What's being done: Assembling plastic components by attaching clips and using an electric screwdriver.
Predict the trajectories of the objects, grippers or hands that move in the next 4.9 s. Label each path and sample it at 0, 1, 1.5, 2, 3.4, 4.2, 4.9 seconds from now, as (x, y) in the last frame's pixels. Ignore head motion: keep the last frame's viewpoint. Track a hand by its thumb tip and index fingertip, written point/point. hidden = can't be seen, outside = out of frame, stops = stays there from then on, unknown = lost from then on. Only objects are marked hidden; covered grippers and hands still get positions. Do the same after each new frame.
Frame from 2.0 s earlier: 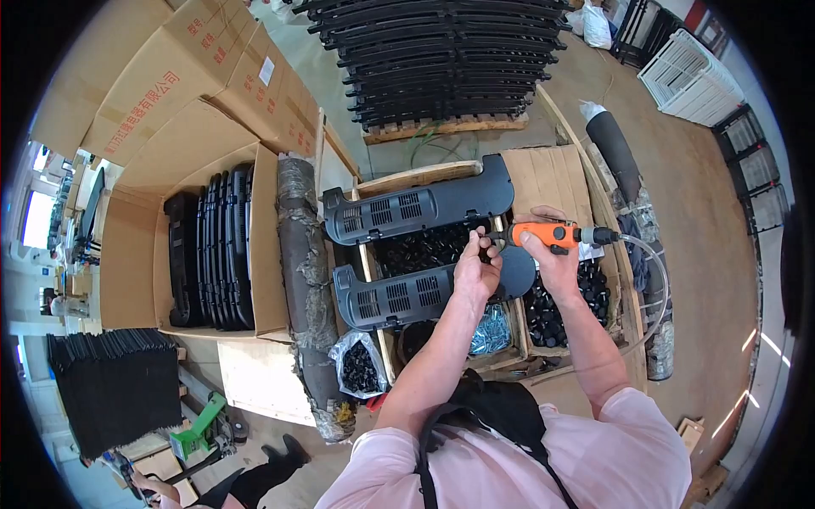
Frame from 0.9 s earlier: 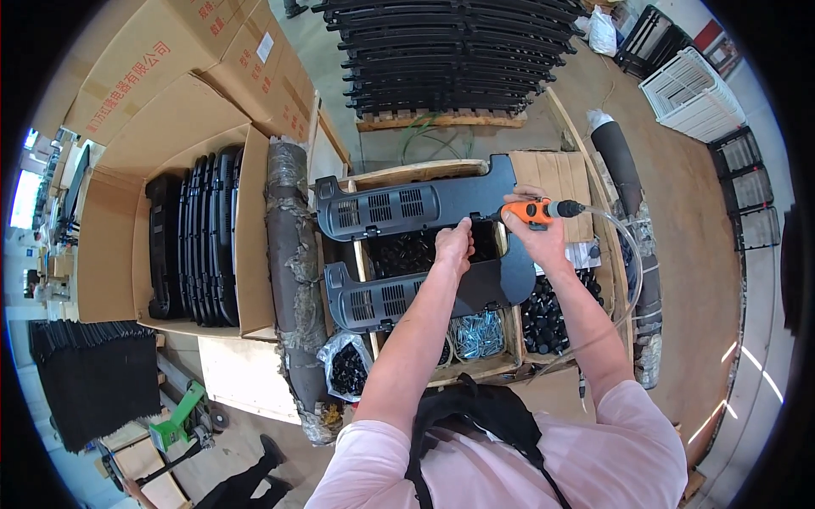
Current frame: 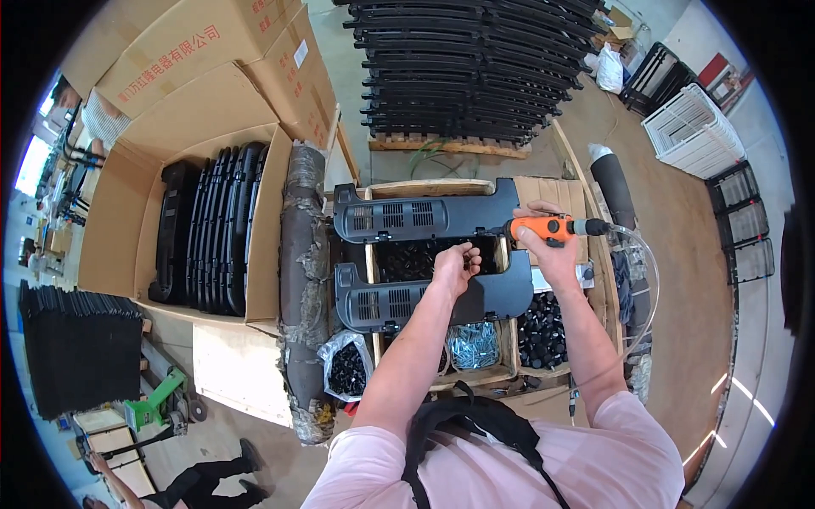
orange power screwdriver: (548, 229) (535, 236) (532, 235) (537, 235) (499, 211) (496, 211) (497, 221)
left hand: (463, 242)/(470, 246) (455, 237)/(466, 244) (458, 237)/(469, 240) (460, 236)/(473, 239) (439, 232)/(452, 243) (444, 233)/(462, 243) (423, 237)/(431, 237)
right hand: (520, 231)/(531, 205) (511, 241)/(520, 215) (507, 240)/(517, 214) (512, 240)/(521, 215) (478, 226)/(481, 203) (482, 228)/(476, 200) (470, 231)/(475, 200)

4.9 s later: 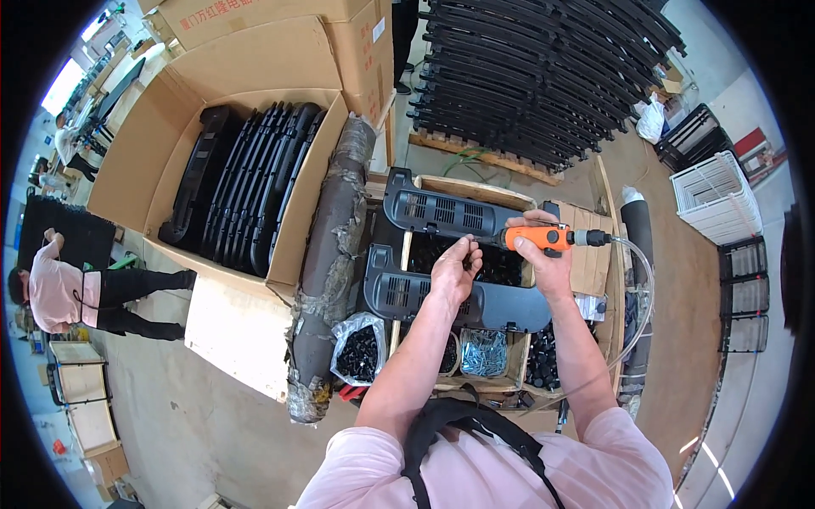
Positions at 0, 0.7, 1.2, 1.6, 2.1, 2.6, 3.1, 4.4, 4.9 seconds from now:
orange power screwdriver: (544, 238) (519, 234) (501, 223) (486, 218) (468, 224) (473, 214) (508, 226) (509, 233) (497, 228)
left hand: (461, 238)/(468, 239) (447, 237)/(457, 236) (430, 236)/(447, 241) (425, 222)/(441, 237) (425, 224)/(444, 242) (426, 221)/(444, 239) (436, 244)/(446, 241) stops
right hand: (517, 241)/(526, 213) (493, 239)/(502, 212) (473, 229)/(482, 204) (461, 227)/(469, 203) (448, 234)/(450, 216) (449, 228)/(451, 199) (482, 233)/(488, 206) (483, 239)/(490, 212) (472, 233)/(483, 208)

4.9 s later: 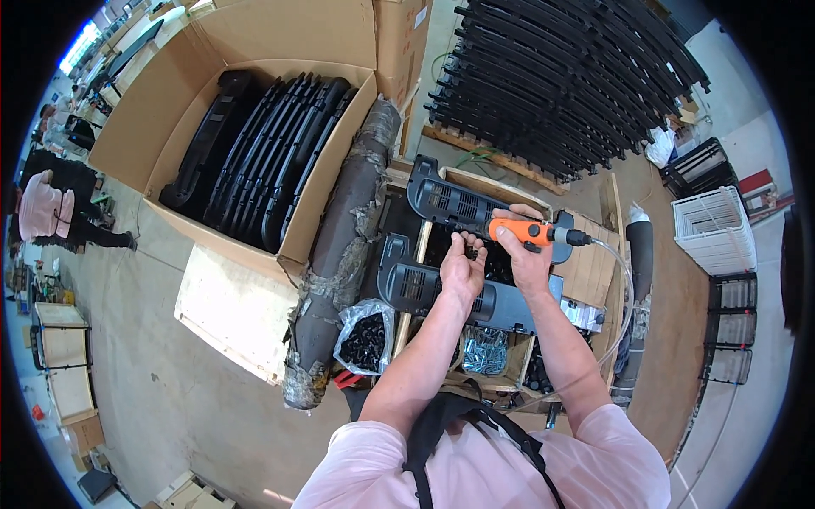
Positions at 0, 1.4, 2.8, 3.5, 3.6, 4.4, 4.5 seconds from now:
orange power screwdriver: (526, 230) (504, 212) (522, 434) (490, 408) (482, 400) (476, 394) (476, 394)
black vented plastic cover: (467, 299) (467, 299) (488, 308) (511, 221) (511, 222) (520, 219) (529, 226)
left hand: (454, 233)/(465, 233) (463, 214)/(471, 237) (458, 326)/(486, 274) (470, 240)/(504, 194) (468, 236)/(503, 193) (474, 234)/(513, 192) (474, 238)/(511, 196)
right hand: (502, 231)/(514, 209) (472, 220)/(478, 191) (508, 434)/(525, 416) (485, 406)/(490, 401) (477, 397)/(481, 393) (515, 432)/(506, 427) (513, 437)/(512, 431)

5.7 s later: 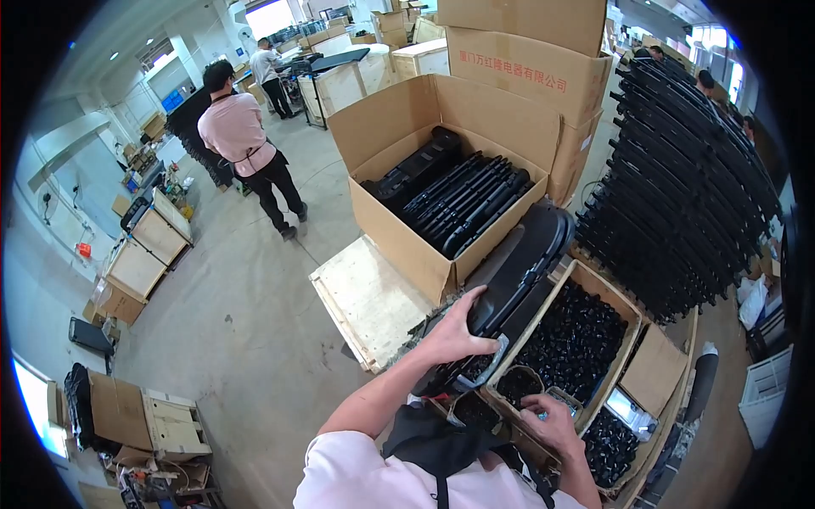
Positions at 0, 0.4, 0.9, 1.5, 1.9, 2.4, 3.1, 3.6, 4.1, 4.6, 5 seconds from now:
black vented plastic cover: (522, 299) (499, 240) (443, 306) (477, 199) (464, 188) hidden hidden hidden hidden hidden hidden
black vented plastic cover: (506, 288) (469, 217) (402, 253) (450, 184) (444, 177) (421, 161) (438, 161) (451, 180) (457, 179) (463, 181) (463, 181)
left hand: (496, 347)/(483, 287) (485, 281)/(480, 223) (430, 316)/(482, 289) (376, 257)/(378, 249) (366, 322)/(368, 317) (371, 221)/(370, 213) (439, 185)/(433, 169) (456, 206)/(451, 189) (459, 191)/(455, 182) (455, 181)/(450, 179) (420, 187)/(408, 166)
right hand: (524, 415)/(526, 403) (497, 396)/(503, 384) (499, 340)/(496, 299) (476, 210)/(481, 212) (463, 186)/(484, 195) (480, 232)/(490, 233) (507, 381)/(514, 381) (493, 369)/(502, 366) (486, 374)/(496, 371) (486, 384)/(496, 381) (483, 384)/(492, 382)

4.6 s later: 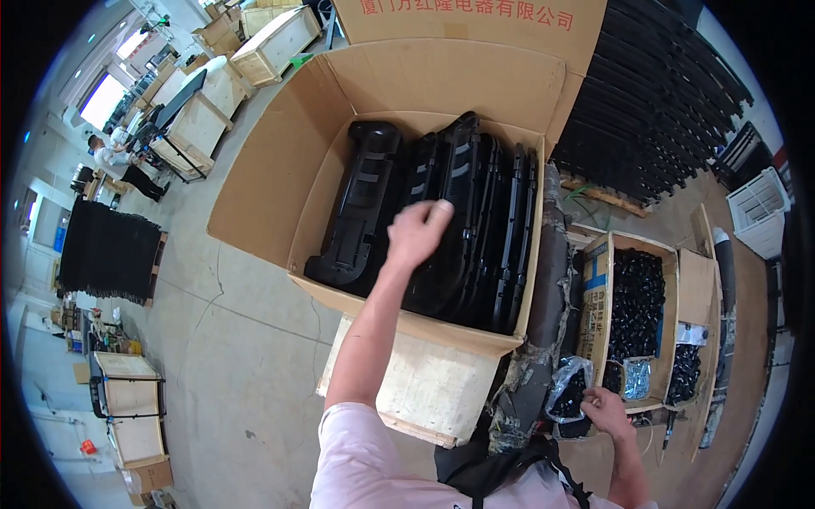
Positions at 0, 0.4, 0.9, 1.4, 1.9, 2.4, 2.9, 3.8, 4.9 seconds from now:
black vented plastic cover: (360, 201) (356, 198) (356, 180) (617, 339) (666, 313) (648, 286) (641, 268) stops
black vented plastic cover: hidden hidden (367, 184) (609, 344) (662, 322) (644, 329) stops
left hand: (440, 209)/(420, 201) (373, 222)/(338, 200) (379, 236)/(389, 205) (616, 406)/(596, 359) (639, 415)/(635, 397) (618, 416)/(611, 402) (592, 348)/(586, 334) (591, 328)/(589, 320) (605, 323)/(607, 330)
right hand: (584, 406)/(587, 393) (583, 409)/(585, 397) (575, 384)/(576, 356) (618, 403)/(617, 324) (666, 341)/(667, 296) (646, 310)/(642, 267) (664, 328)/(667, 303) (658, 388)/(656, 376) (646, 403)/(643, 391)

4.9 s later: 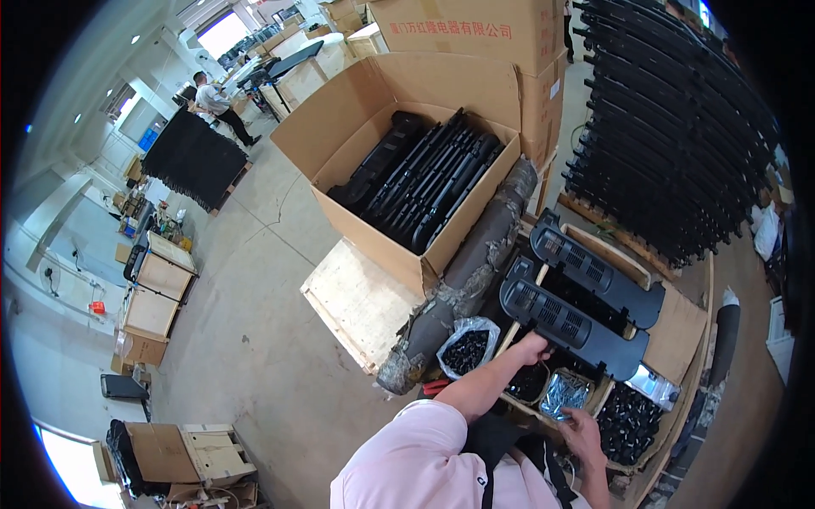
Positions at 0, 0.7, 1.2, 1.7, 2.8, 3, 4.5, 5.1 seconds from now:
handful of small black clips: hidden (526, 362) (522, 356) (525, 369) (521, 371) (518, 374) (539, 376) (540, 378)
handful of silver metal pins: hidden hidden hidden hidden (573, 379) (567, 387) (556, 378) (556, 380)
left hand: (557, 331)/(558, 339) (531, 340)/(544, 353) (529, 340)/(538, 349) (533, 364)/(541, 356) (531, 359)/(539, 355) (529, 360)/(535, 358) (545, 380)/(549, 374) (546, 384)/(551, 378)
right hand: (562, 426)/(565, 412) (551, 429)/(553, 414) (554, 400)/(556, 385) (563, 390)/(563, 382) (580, 370)/(563, 368) (579, 373)/(565, 372) (556, 380)/(557, 378) (554, 383)/(557, 381)

